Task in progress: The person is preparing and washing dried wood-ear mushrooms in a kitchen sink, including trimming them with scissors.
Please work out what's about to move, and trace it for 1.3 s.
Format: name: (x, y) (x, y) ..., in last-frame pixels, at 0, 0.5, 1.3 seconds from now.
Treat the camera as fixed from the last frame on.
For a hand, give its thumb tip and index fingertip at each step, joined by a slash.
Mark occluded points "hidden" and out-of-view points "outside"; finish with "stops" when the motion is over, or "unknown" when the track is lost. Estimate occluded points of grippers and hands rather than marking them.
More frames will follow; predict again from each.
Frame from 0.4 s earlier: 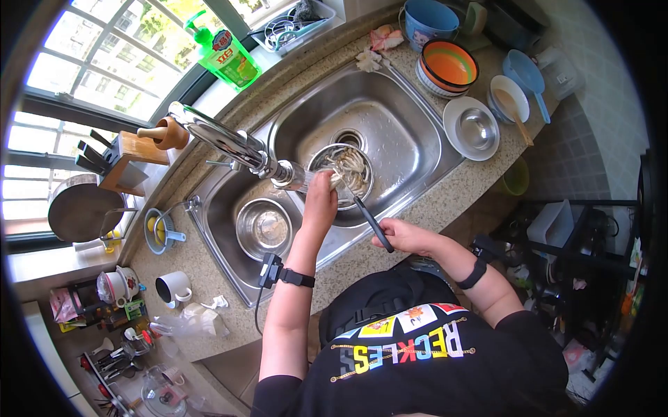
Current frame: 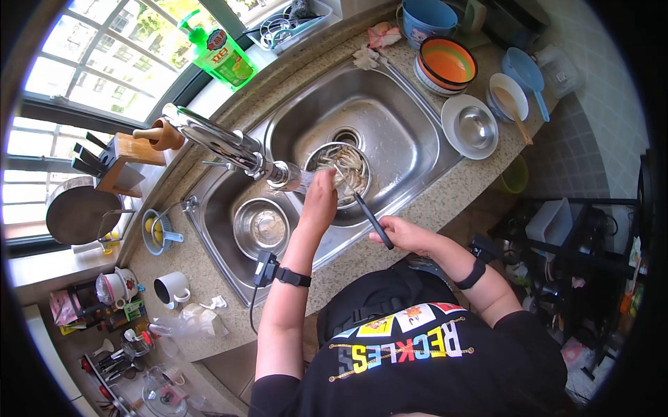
black-handled kitchen scissors: (371, 218) (384, 215) (451, 182)
small pale food piece (shrimp-like): (338, 177) (349, 170) (319, 188)
left hand: (330, 187)/(333, 170) (344, 177)/(345, 164) (322, 175)/(318, 163)
right hand: (368, 234)/(371, 232) (381, 229)/(384, 231) (455, 197)/(466, 199)

